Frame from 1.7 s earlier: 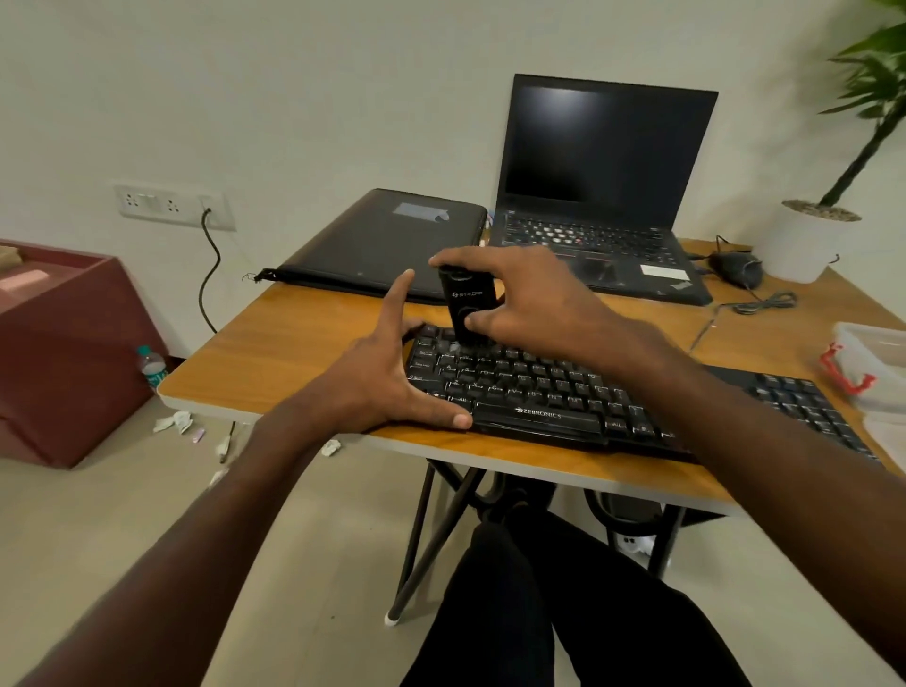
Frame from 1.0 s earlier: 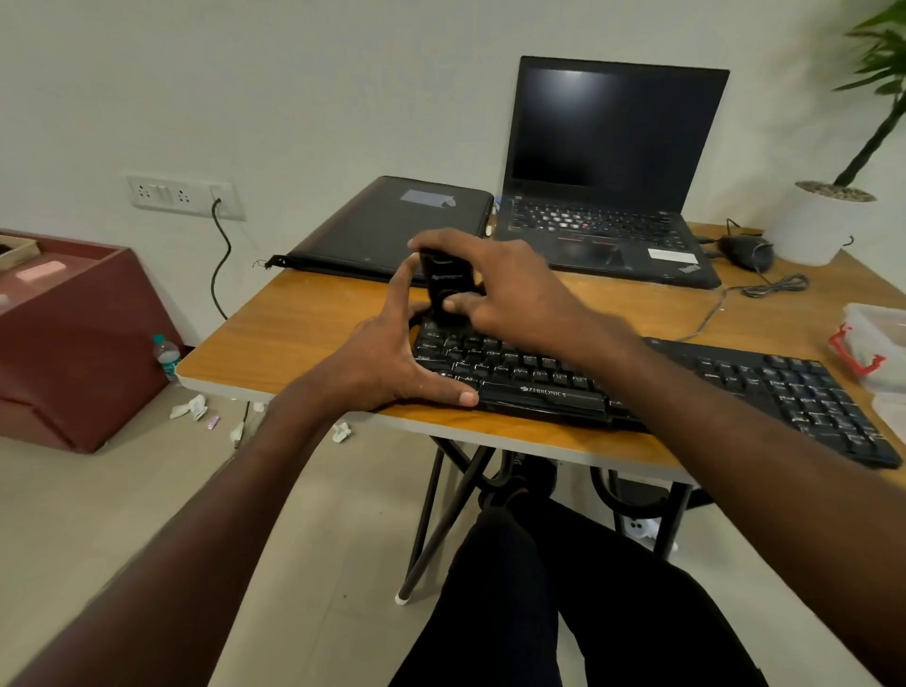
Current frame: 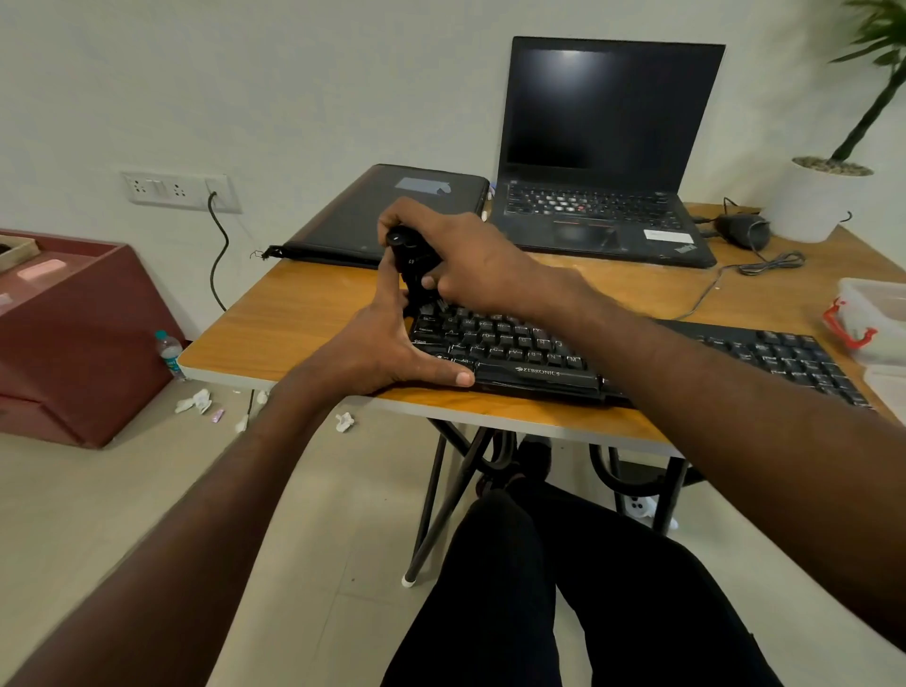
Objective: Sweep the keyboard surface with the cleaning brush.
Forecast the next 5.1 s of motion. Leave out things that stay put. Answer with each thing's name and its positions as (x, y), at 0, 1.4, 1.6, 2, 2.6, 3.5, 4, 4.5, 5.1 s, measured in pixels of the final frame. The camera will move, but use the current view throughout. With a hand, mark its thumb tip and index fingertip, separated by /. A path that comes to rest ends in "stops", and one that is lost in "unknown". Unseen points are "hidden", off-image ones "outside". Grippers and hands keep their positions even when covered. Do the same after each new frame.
black cleaning brush: (416, 265) (446, 263) (497, 282) (459, 274) (496, 264) (542, 270) (583, 271) (606, 277) (653, 285)
left hand: (469, 379)/(422, 244) (471, 382)/(430, 255) (470, 382)/(426, 254) (470, 383)/(432, 261) (478, 288)/(448, 253) (457, 287)/(456, 288) (504, 294)/(496, 259) (533, 301)/(528, 282) (532, 303)/(526, 287)
right hand: (433, 280)/(391, 234) (457, 281)/(437, 218) (508, 284)/(469, 235) (477, 289)/(445, 233) (498, 275)/(481, 209) (546, 292)/(520, 226) (578, 289)/(567, 224) (606, 300)/(591, 238) (663, 297)/(636, 238)

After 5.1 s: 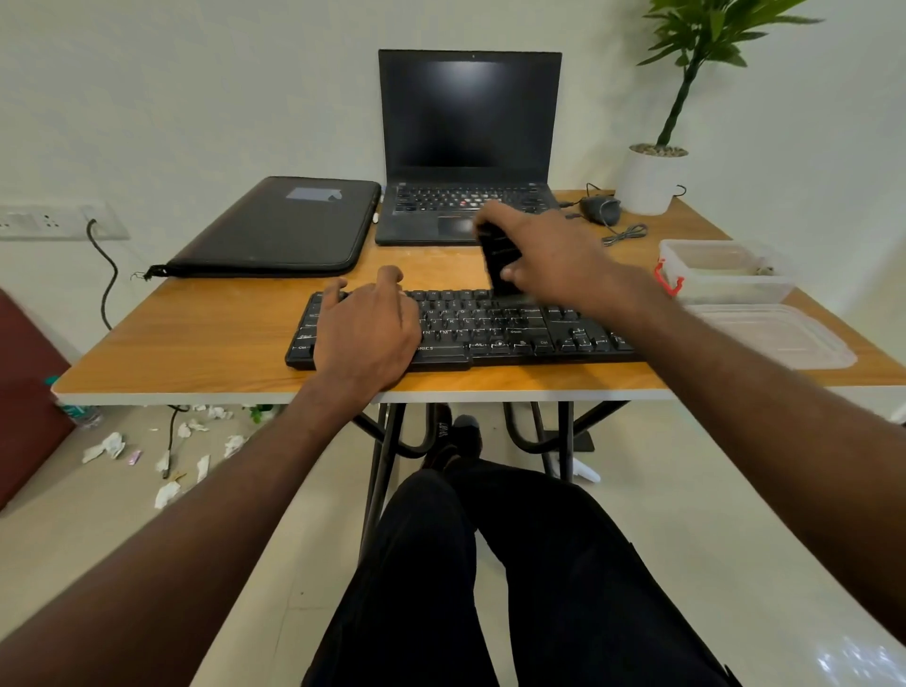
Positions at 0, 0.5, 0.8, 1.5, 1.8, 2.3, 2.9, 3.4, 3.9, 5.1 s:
black cleaning brush: (501, 261) (490, 259) (506, 258) (383, 243) (312, 260) (312, 277) (329, 266) (390, 279) (431, 279) (428, 260)
left hand: (400, 288)/(400, 276) (402, 290)/(400, 280) (403, 292)/(401, 282) (345, 357)/(320, 270) (333, 372)/(312, 271) (335, 368)/(315, 270) (334, 369)/(324, 275) (330, 366)/(321, 278) (331, 362)/(322, 277) (357, 279)/(352, 261)
right hand: (510, 270)/(480, 222) (486, 274)/(469, 216) (507, 258)/(473, 210) (369, 246)/(371, 186) (295, 257)/(300, 203) (307, 281)/(261, 236) (334, 283)/(294, 229) (392, 284)/(354, 244) (435, 277)/(400, 240) (427, 274)/(399, 219)

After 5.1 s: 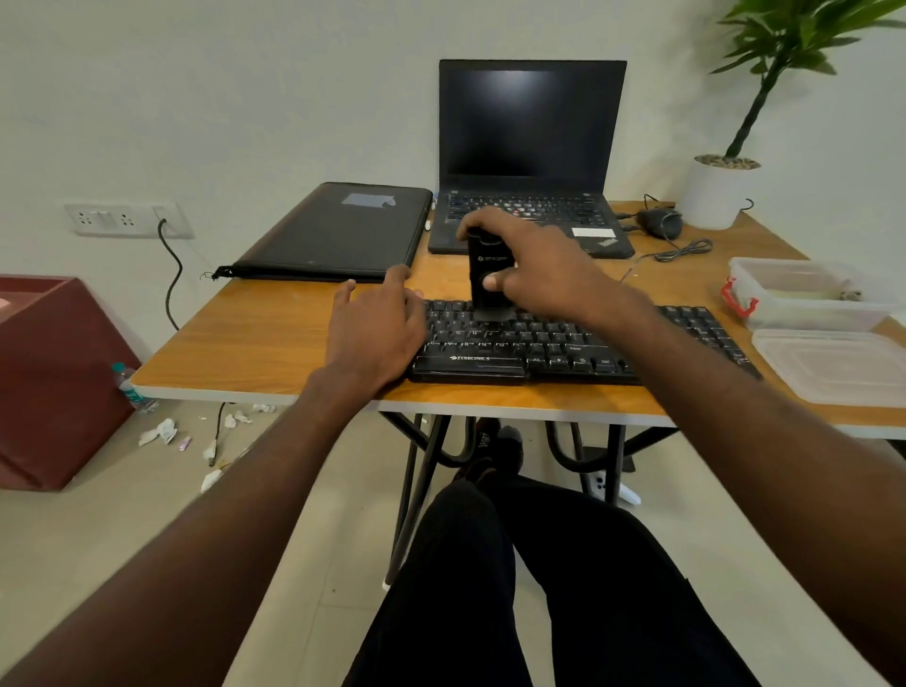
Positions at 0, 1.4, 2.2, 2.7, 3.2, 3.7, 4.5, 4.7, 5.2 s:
black cleaning brush: (490, 272) (606, 289) (610, 296) (632, 288) (653, 260) (651, 272) (634, 275) (639, 264) (637, 286)
left hand: (416, 289)/(411, 270) (464, 302)/(458, 295) (463, 304)/(460, 297) (462, 304)/(460, 299) (467, 301)/(462, 293) (578, 323)/(550, 314) (564, 328)/(546, 323) stops
right hand: (488, 287)/(463, 230) (610, 289)/(585, 252) (594, 293)/(590, 269) (613, 274)/(621, 248) (644, 239)/(666, 216) (632, 262)/(654, 234) (619, 264)/(631, 239) (618, 266)/(632, 237) (606, 278)/(611, 249)

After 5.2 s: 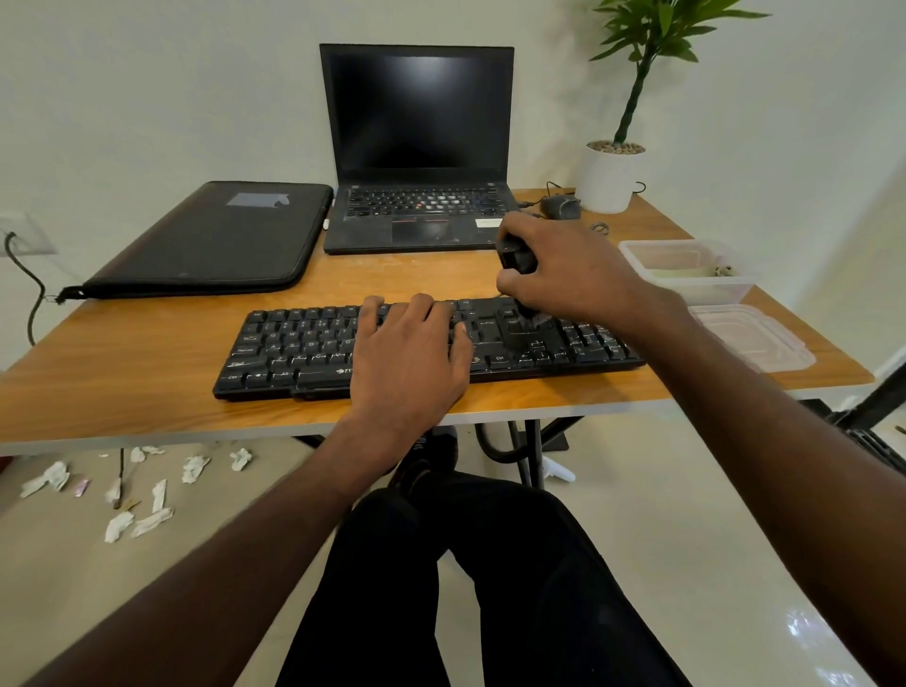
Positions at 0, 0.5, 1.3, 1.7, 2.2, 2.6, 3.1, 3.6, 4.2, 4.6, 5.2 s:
black cleaning brush: (524, 278) (523, 282) (571, 270) (617, 260) (589, 261) (586, 265) (586, 268) (584, 267) (618, 261) (617, 259) (620, 267)
left hand: (457, 326)/(442, 321) (457, 328)/(443, 321) (481, 321)/(464, 321) stops
right hand: (492, 272)/(496, 241) (503, 273)/(509, 245) (547, 262)/(557, 234) (597, 245)/(626, 224) (569, 266)/(592, 238) (568, 271)/(589, 246) (558, 260)/(584, 230) (547, 255)/(574, 221) (592, 248)/(605, 224) (599, 257)/(605, 227) (591, 261)/(600, 230)

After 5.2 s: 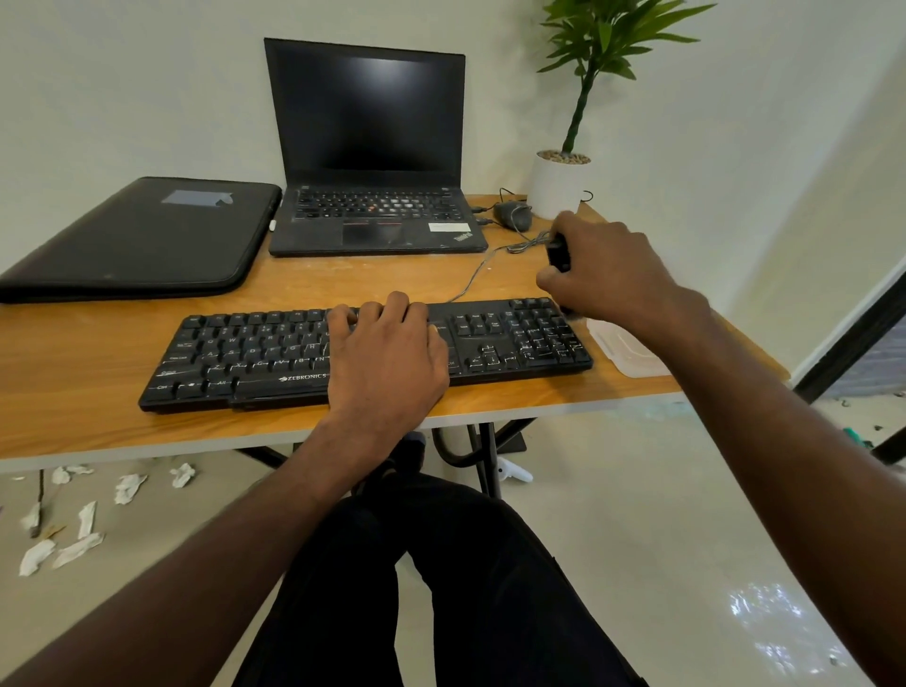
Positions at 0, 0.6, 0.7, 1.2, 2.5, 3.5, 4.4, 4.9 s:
black cleaning brush: (565, 272) (527, 280) (541, 285) (559, 273) (572, 296) (539, 272) (538, 297) (556, 301)
right hand: (537, 266)/(546, 236) (510, 279)/(516, 253) (516, 285)/(524, 258) (527, 271)/(535, 247) (545, 284)/(553, 269) (515, 269)/(522, 249) (509, 285)/(519, 261) (520, 285)/(535, 262)

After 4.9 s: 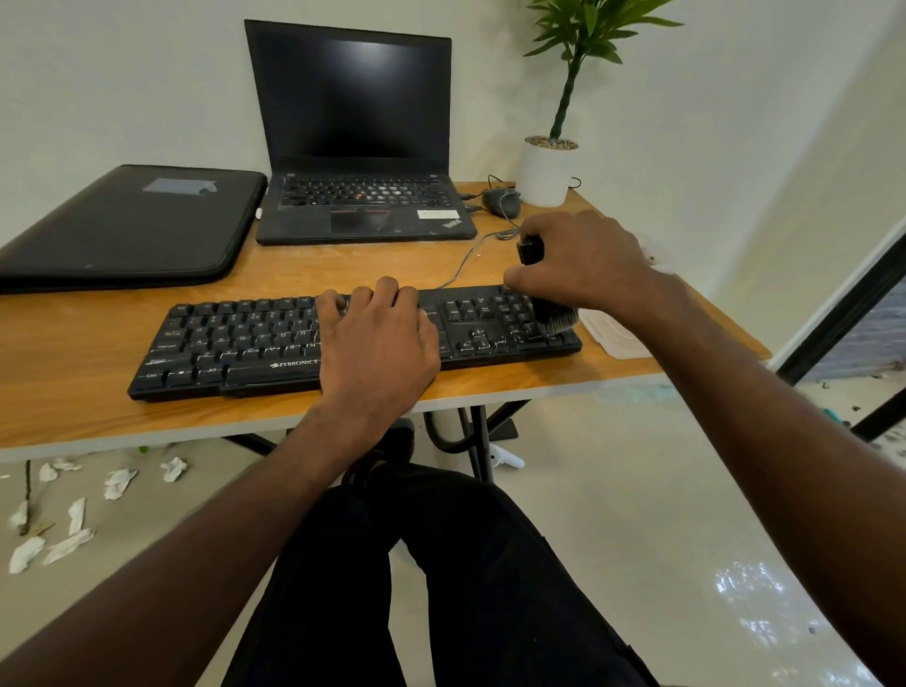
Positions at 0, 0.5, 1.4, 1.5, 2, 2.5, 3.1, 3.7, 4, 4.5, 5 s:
black cleaning brush: (545, 285) (543, 277) (550, 293) (540, 278) (534, 299) (569, 301) (559, 276) (581, 292) (538, 260) (537, 241) (536, 235)
right hand: (509, 270)/(524, 246) (503, 271)/(511, 251) (516, 293)/(519, 275) (502, 279)/(503, 260) (520, 301)/(511, 289) (545, 302)/(541, 291) (534, 272)/(542, 254) (555, 284)/(567, 270) (515, 260)/(530, 239) (512, 233)/(532, 215) (511, 235)/(537, 208)

